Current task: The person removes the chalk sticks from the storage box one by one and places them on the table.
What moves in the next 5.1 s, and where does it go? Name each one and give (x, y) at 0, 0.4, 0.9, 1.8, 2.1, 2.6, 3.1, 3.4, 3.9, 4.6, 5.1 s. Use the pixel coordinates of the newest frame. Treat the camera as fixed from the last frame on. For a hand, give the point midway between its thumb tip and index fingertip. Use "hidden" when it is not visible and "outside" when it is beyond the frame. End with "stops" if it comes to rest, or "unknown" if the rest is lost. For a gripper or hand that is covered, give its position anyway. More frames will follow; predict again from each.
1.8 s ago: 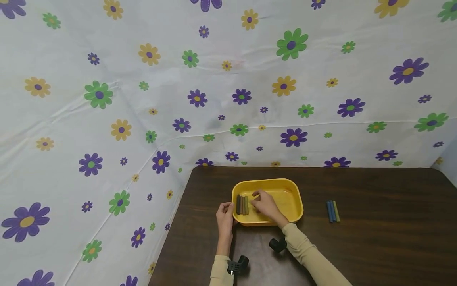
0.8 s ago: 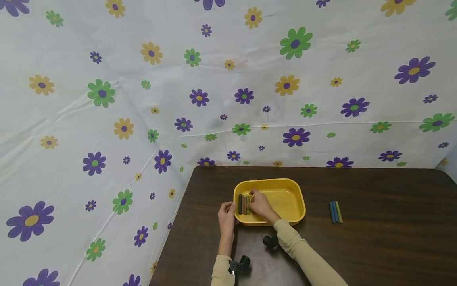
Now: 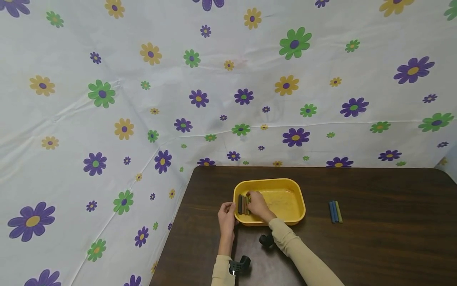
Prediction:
yellow-green chalk stick: (248, 204) (248, 203) (249, 200) (270, 193) (276, 191) (284, 190) (294, 188) (301, 188) (314, 191) (330, 196) (341, 202)
right hand: (248, 203) (248, 202) (248, 198) (271, 188) (276, 188) (285, 186) (295, 184) (303, 185) (316, 187) (333, 193) (344, 200)

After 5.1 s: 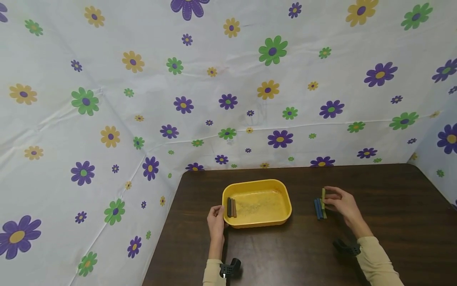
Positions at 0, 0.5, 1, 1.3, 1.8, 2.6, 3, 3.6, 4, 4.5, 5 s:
yellow-green chalk stick: (323, 199) (328, 204) (328, 207) stops
right hand: (326, 196) (332, 201) (332, 204) (331, 204) (333, 202) (325, 191) (311, 189) (281, 194) (271, 196) (262, 198) (255, 199)

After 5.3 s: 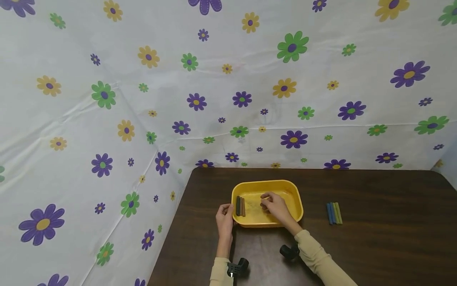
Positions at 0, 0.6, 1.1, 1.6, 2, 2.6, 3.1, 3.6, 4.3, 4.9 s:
right hand: (262, 200) (256, 201) (253, 201) (248, 203) (247, 203) (245, 204) stops

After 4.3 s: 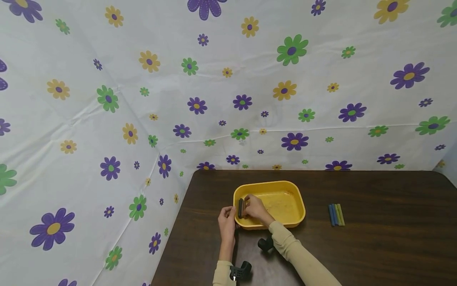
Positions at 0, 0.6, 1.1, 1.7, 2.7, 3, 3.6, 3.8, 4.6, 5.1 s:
brown chalk stick: (245, 209) (245, 208) (246, 207) (251, 202) (273, 195) (280, 194) (296, 192) (304, 191) (327, 196) (340, 203)
right hand: (244, 209) (243, 207) (246, 206) (251, 201) (274, 192) (281, 190) (297, 187) (305, 187) (329, 191) (341, 199)

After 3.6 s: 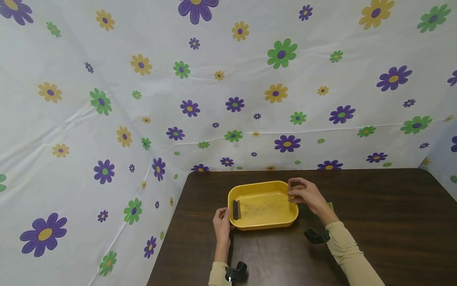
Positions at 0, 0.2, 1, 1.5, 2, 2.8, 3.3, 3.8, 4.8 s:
brown chalk stick: (289, 191) (297, 191) (319, 195) (331, 201) (338, 209) stops
right hand: (290, 187) (297, 186) (321, 190) (333, 198) (341, 205) (341, 205) (339, 198) (332, 192) (308, 187)

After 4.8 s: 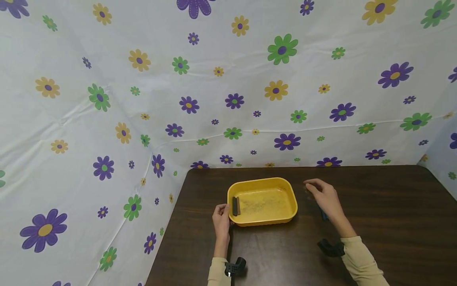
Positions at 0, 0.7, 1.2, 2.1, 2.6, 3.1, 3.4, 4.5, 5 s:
right hand: (308, 184) (293, 186) (278, 188) (260, 194) (257, 196) (250, 199) (246, 200) (239, 201) (237, 202)

